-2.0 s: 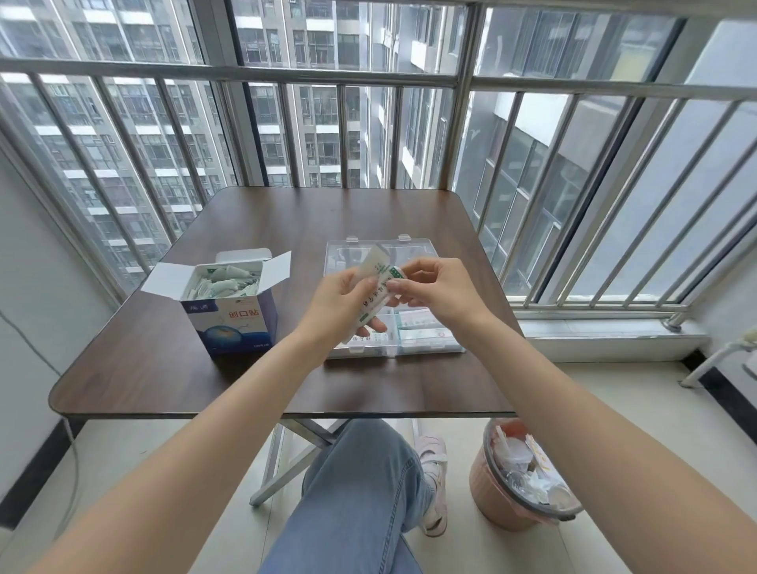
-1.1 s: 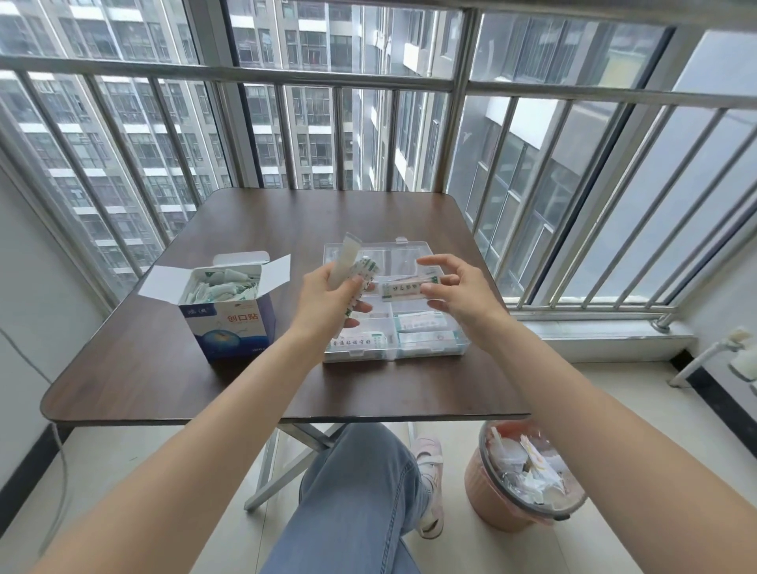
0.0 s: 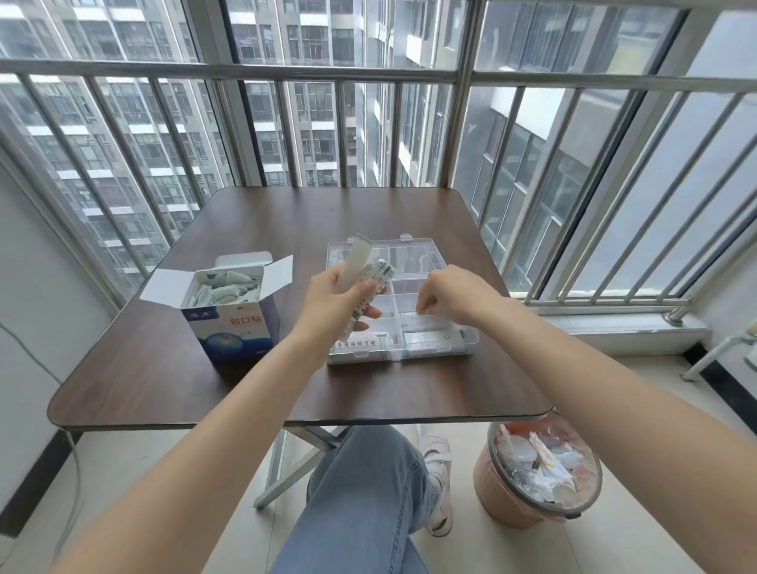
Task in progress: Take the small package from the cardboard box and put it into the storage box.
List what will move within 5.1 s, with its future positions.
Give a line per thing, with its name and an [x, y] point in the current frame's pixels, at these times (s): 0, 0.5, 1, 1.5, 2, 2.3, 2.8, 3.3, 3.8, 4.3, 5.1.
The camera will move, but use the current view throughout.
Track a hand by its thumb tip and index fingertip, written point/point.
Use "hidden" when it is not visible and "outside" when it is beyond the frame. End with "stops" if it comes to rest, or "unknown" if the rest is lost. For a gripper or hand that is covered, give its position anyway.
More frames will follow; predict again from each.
bunch of wrapped bandages: [357, 267] [358, 265] [356, 261] [373, 263] [393, 273] [391, 273] [383, 267] [373, 265] [381, 264] [382, 282] [365, 306]
wrapped bandage: hidden [384, 284] [427, 311] [419, 318] [429, 321] [429, 321] [429, 321] hidden hidden hidden hidden
wrapped bandage: hidden hidden hidden hidden hidden hidden [410, 278] [424, 304] [417, 320] [421, 322] hidden
wrapped bandage: hidden hidden hidden hidden hidden hidden hidden hidden hidden [377, 302] [430, 324]
left hand: [373, 278]/[372, 274] [386, 282]/[378, 271] [369, 271]/[374, 271] [394, 281]/[388, 275] [407, 296]/[405, 282] [386, 274]/[394, 280] [391, 283]/[390, 278] [383, 275]/[381, 275] [382, 275]/[392, 273] [388, 286]/[385, 272] [364, 310]/[374, 298]
right hand: [432, 305]/[418, 309] [399, 263]/[394, 268] [436, 302]/[439, 298] [425, 293]/[436, 307] [405, 292]/[406, 288] [407, 281]/[419, 281] [423, 272]/[426, 269] [434, 302]/[433, 296] [440, 305]/[434, 320] [391, 285]/[392, 293] [451, 322]/[442, 314]

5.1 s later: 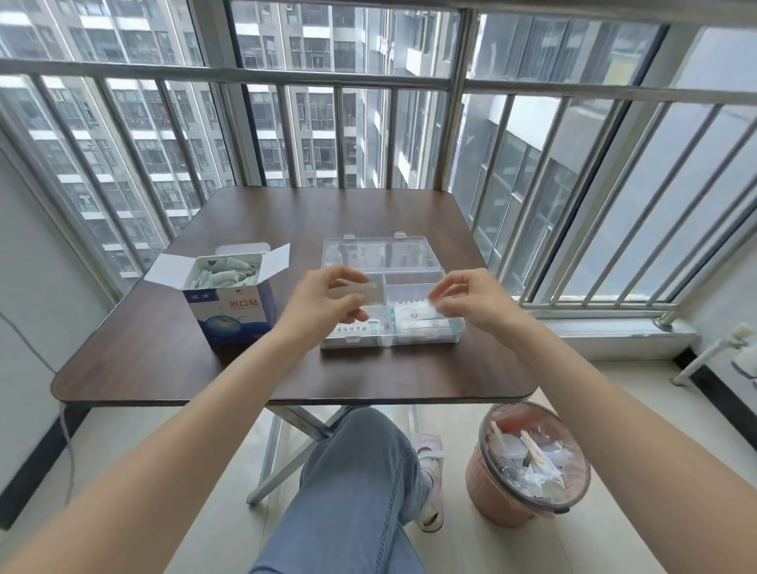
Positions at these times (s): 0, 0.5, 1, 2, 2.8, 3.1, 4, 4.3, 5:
bunch of wrapped bandages: [357, 292] [359, 291] [353, 309] [357, 325] [354, 327] [354, 328] hidden hidden [348, 328]
left hand: [356, 296]/[366, 285] [350, 291]/[363, 287] [352, 306]/[350, 305] [344, 318]/[351, 313] [338, 319]/[350, 314] [338, 312]/[348, 306] [210, 307]/[214, 250] [210, 308]/[214, 253] [218, 309]/[212, 251]
right hand: [438, 309]/[430, 302] [432, 311]/[426, 321] [416, 312]/[434, 342] [395, 303]/[401, 320] [369, 312]/[378, 313] [373, 309]/[381, 312] [219, 269]/[222, 270] [216, 266]/[223, 264] [232, 233]/[234, 228]

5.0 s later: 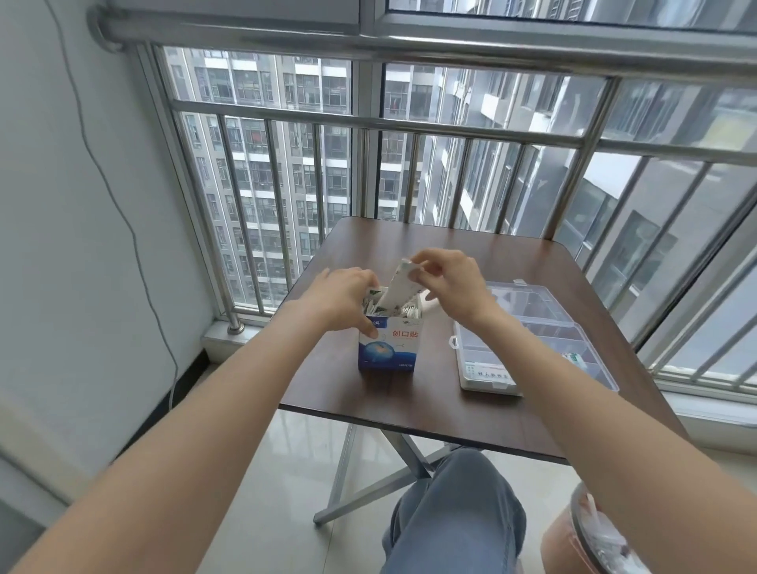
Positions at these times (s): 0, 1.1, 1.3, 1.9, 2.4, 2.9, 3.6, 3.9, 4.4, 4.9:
bunch of wrapped bandages: [399, 288] [476, 320] [466, 316] [475, 327] [489, 319] [462, 313] [477, 323] [481, 314] [457, 307] [467, 320]
wrapped bandage: hidden [524, 330] [508, 345] [483, 371] [509, 375] hidden hidden hidden hidden hidden
wrapped bandage: hidden hidden hidden hidden [502, 349] [498, 370] [508, 375] [508, 375] hidden hidden
wrapped bandage: hidden hidden hidden hidden hidden hidden hidden [509, 333] [497, 359] [500, 364]
left hand: [381, 334]/[375, 280] [477, 325]/[483, 354] [468, 320]/[469, 344] [476, 330]/[474, 347] [497, 327]/[504, 343] [459, 318]/[466, 334] [489, 334]/[493, 335] [490, 323]/[498, 333] [460, 311]/[468, 327] [473, 323]/[473, 339]
right hand: [410, 269]/[407, 265] [540, 322]/[537, 322] [521, 333]/[521, 337] [494, 366]/[489, 361] [504, 335]/[509, 331] [506, 357]/[513, 357] [513, 312]/[504, 328] [525, 310]/[521, 324] [509, 361]/[511, 358] [511, 362]/[511, 361]

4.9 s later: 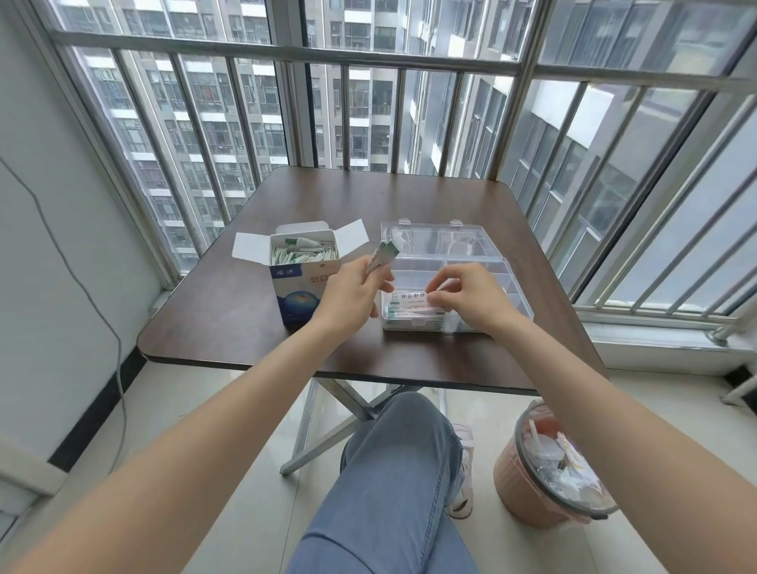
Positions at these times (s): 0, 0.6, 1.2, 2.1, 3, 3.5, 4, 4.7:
bunch of wrapped bandages: [380, 259] [389, 262] [393, 263] [374, 254] [366, 247] [375, 251] [391, 262] [384, 259]
wrapped bandage: hidden hidden [400, 292] [411, 308] [412, 309] hidden hidden hidden
wrapped bandage: hidden hidden hidden [392, 275] [413, 291] [409, 308] [417, 308] [417, 308]
left hand: [385, 261]/[388, 278] [396, 268]/[400, 277] [400, 268]/[409, 275] [386, 260]/[385, 263] [372, 248]/[374, 254] [382, 253]/[384, 259] [401, 263]/[410, 272] [394, 262]/[399, 264]
right hand: [429, 300]/[428, 298] [419, 278]/[417, 274] [416, 284]/[419, 271] [422, 303]/[423, 302] [437, 290]/[433, 282] [428, 299]/[427, 296] [407, 274]/[410, 272] [422, 273]/[438, 274]

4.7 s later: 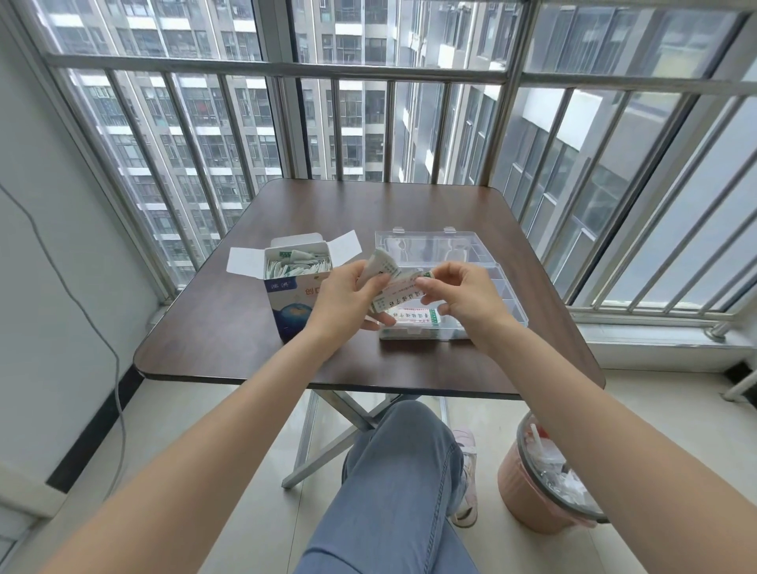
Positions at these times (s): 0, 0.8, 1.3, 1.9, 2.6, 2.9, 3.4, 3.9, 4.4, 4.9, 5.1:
bunch of wrapped bandages: [377, 269] [373, 283] [374, 283] [389, 287] [416, 255] [451, 249] [429, 237] [460, 250] [468, 261] [466, 264] [469, 253]
wrapped bandage: [400, 292] [411, 312] [406, 315] [405, 318] [413, 319] stops
wrapped bandage: hidden hidden hidden hidden [414, 281] [451, 278] [476, 285] [469, 300] [479, 295] stops
left hand: [387, 272]/[392, 273] [373, 284]/[377, 292] [376, 284]/[376, 294] [385, 288]/[379, 304] [410, 257]/[433, 277] [452, 260]/[467, 271] [430, 233]/[435, 244] [457, 244]/[462, 260] [457, 258]/[456, 274] [453, 262]/[454, 277] [460, 249]/[458, 270]
right hand: [416, 281]/[430, 282] [435, 301]/[435, 299] [425, 306]/[429, 303] [419, 307]/[423, 304] [437, 276]/[439, 274] [467, 269]/[472, 260] [492, 279]/[489, 276] [485, 287]/[477, 288] [510, 267]/[499, 275] [506, 278]/[496, 289] [509, 283]/[494, 289]

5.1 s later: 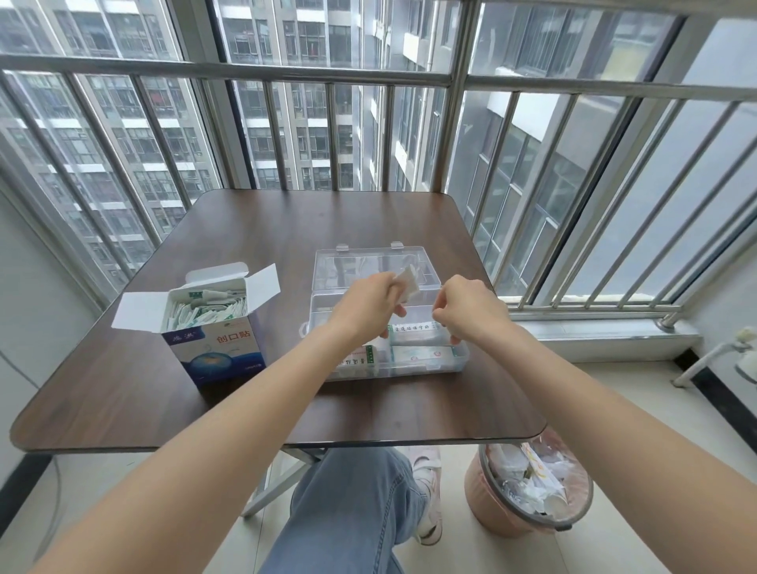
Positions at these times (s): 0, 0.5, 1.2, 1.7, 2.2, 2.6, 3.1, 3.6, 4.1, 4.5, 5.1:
bunch of wrapped bandages: [405, 284] [408, 299] [413, 321] [411, 323] [411, 324] [406, 332] stops
bunch of wrapped bandages: hidden hidden hidden hidden hidden hidden hidden hidden [207, 296] [223, 276] [307, 285]
left hand: [396, 279]/[396, 300] [417, 286]/[414, 299] [396, 313]/[405, 313] [394, 315]/[391, 307] [398, 317]/[391, 312] [373, 279]/[369, 276] [212, 349]/[200, 280] [204, 353]/[214, 288] [203, 354]/[213, 300] [208, 348]/[202, 264] [312, 303]/[331, 295]
right hand: [450, 312]/[436, 317] [413, 297]/[414, 288] [428, 320]/[422, 320] [427, 321]/[425, 321] [429, 322]/[427, 320] [396, 284]/[389, 285] [234, 286]/[237, 282] [220, 290]/[227, 290] [213, 296]/[218, 286] [241, 257]/[249, 270] [327, 266]/[318, 258]

